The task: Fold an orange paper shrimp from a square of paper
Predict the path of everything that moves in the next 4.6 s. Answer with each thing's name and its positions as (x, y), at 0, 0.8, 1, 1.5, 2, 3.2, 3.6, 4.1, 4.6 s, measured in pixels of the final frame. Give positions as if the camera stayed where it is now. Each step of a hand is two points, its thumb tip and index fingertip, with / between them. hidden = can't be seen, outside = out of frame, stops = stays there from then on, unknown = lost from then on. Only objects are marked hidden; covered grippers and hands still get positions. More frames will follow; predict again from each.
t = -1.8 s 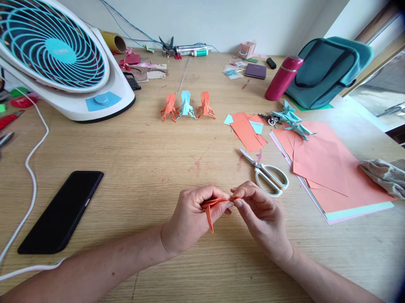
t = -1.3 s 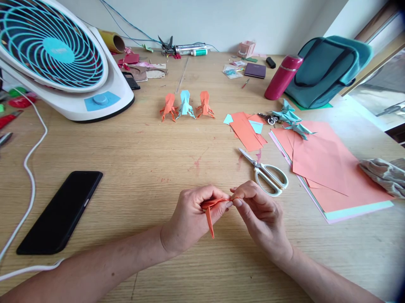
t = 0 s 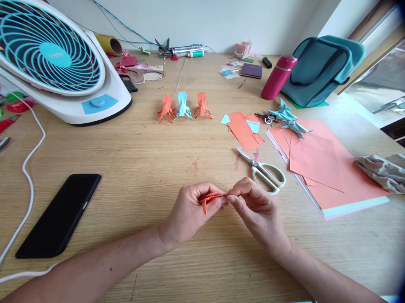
partly folded orange paper shrimp: (210, 199) (213, 188) (214, 190) (218, 192) (218, 195) (230, 193) stops
left hand: (231, 199)/(227, 205) (226, 193)/(219, 189) (227, 195)/(219, 189) (228, 196)/(221, 196) (230, 198)/(223, 197) (228, 197)/(222, 205) (232, 202)/(229, 202) (226, 193)/(225, 183) (218, 193)/(222, 192)
right hand: (230, 198)/(230, 201) (230, 194)/(227, 190) (225, 196)/(226, 195) (230, 195)/(228, 198) (231, 194)/(234, 200) (225, 198)/(232, 202) (224, 202)/(228, 204) (227, 196)/(224, 200) (221, 198)/(224, 202)

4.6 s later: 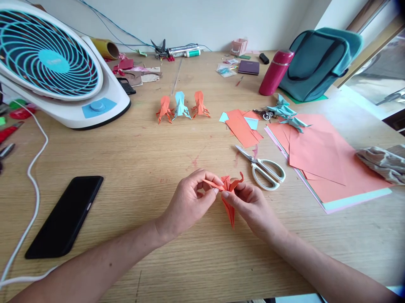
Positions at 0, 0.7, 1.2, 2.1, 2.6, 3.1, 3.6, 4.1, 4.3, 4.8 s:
partly folded orange paper shrimp: (228, 189) (231, 189) (231, 190) (236, 193) (236, 194) (237, 194) (238, 193) (241, 193) (242, 192) (238, 195)
left hand: (217, 190)/(221, 189) (212, 187)/(220, 191) (214, 187)/(219, 192) (217, 191)/(223, 197) (218, 192)/(224, 199) (218, 194)/(224, 200) (220, 194)/(225, 199) (221, 192)/(226, 196) (219, 189)/(219, 197) (216, 192)/(219, 198)
right hand: (220, 194)/(224, 199) (223, 194)/(230, 200) (223, 196)/(226, 202) (223, 197)/(225, 199) (225, 196)/(226, 198) (224, 198)/(227, 199) (227, 195)/(228, 199) (229, 194)/(228, 197) stops

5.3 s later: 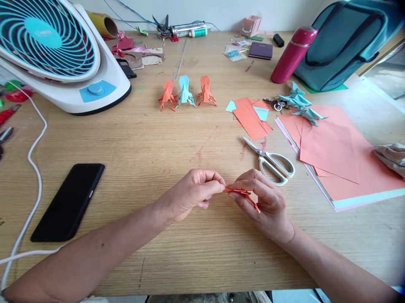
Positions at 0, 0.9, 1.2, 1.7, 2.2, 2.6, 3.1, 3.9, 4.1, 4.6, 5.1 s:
partly folded orange paper shrimp: (241, 193) (243, 194) (243, 191) (250, 186) (254, 189) (254, 189) (255, 191) (255, 191) (256, 192) (259, 191) (259, 190)
left hand: (228, 189)/(222, 192) (229, 194)/(224, 195) (231, 193)/(225, 191) (230, 188)/(231, 193) (225, 191)/(239, 194) (227, 190)/(240, 194) (226, 195)/(240, 201) (228, 192)/(238, 197) (230, 192)/(237, 198) (231, 192)/(241, 196) (234, 191)/(239, 195)
right hand: (232, 192)/(229, 191) (233, 194)/(231, 196) (233, 192)/(231, 192) (237, 186)/(235, 188) (237, 190)/(237, 191) (237, 190)/(236, 191) (237, 191)/(236, 189) (238, 191)/(237, 191) (237, 191)/(237, 191) (240, 190)/(240, 191) (241, 189)/(240, 191)

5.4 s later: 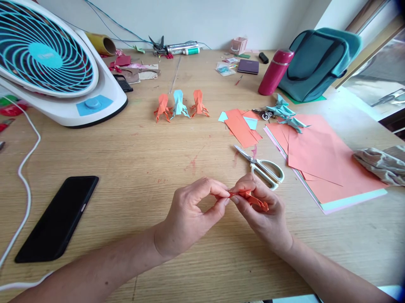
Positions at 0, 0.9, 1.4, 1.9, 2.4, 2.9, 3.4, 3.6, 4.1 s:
left hand: (225, 199)/(229, 202) (227, 199)/(234, 203) (226, 196)/(230, 200) (224, 198)/(221, 187) (222, 199)/(225, 188) (225, 198)/(226, 191) (225, 197)/(224, 189) (225, 197)/(225, 192) (226, 197)/(229, 193)
right hand: (231, 196)/(231, 196) (234, 194)/(233, 196) (233, 196)/(232, 197) (229, 200)/(227, 199) (230, 198)/(229, 200) (230, 202)/(227, 202) (229, 199)/(229, 204) stops

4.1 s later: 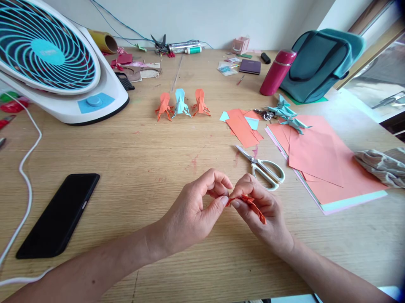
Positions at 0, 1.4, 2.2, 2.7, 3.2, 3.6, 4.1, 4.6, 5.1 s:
partly folded orange paper shrimp: (249, 201) (254, 197) stops
left hand: (227, 196)/(230, 192) (228, 199)/(230, 206) (228, 199)/(230, 202) (227, 199)/(231, 204) (227, 200)/(231, 202) (228, 197)/(233, 204) (222, 199)/(234, 200) (222, 195)/(231, 198) (223, 195)/(232, 202)
right hand: (231, 199)/(231, 204) (233, 195)/(233, 198) (235, 193)/(235, 200) (233, 194)/(231, 198) (235, 192)/(233, 198) (234, 192)/(233, 200) (234, 191)/(233, 199) (231, 195)/(232, 199) (230, 194)/(229, 198)

